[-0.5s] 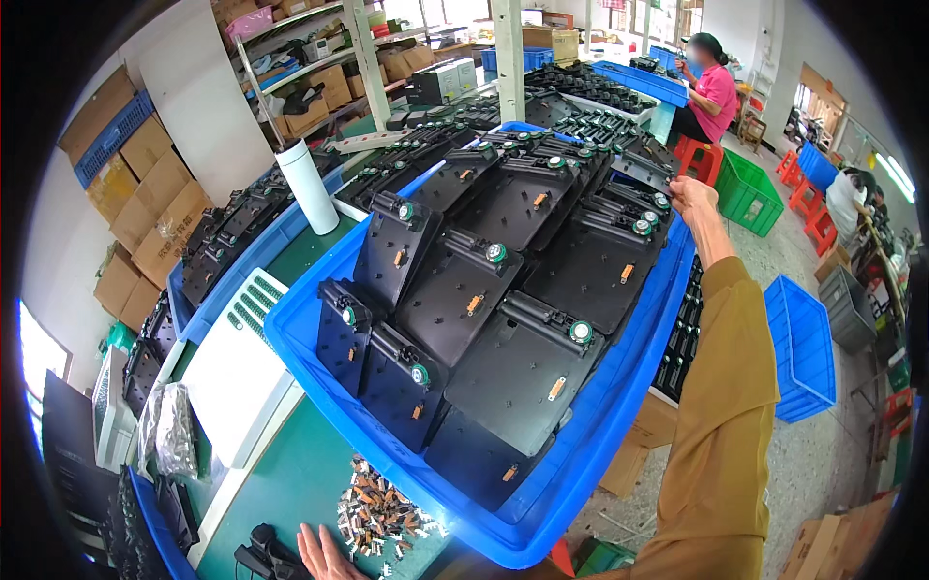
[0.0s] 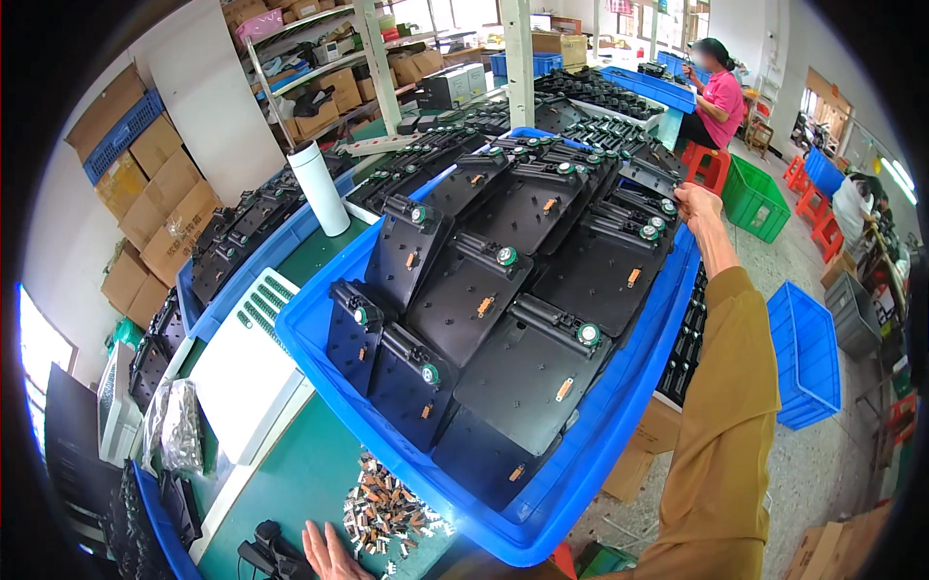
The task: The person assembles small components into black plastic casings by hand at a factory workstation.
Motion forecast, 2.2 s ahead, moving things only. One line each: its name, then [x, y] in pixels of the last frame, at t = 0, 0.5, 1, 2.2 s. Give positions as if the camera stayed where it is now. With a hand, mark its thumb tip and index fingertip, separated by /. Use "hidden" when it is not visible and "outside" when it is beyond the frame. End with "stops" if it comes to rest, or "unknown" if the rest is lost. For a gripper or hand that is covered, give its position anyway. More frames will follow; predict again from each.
black plastic casing: [652, 168] [652, 171] [653, 169] [637, 120]
right hand: [674, 190]/[678, 180] [678, 192]/[680, 182] [678, 188]/[681, 181] [668, 150]/[674, 140]

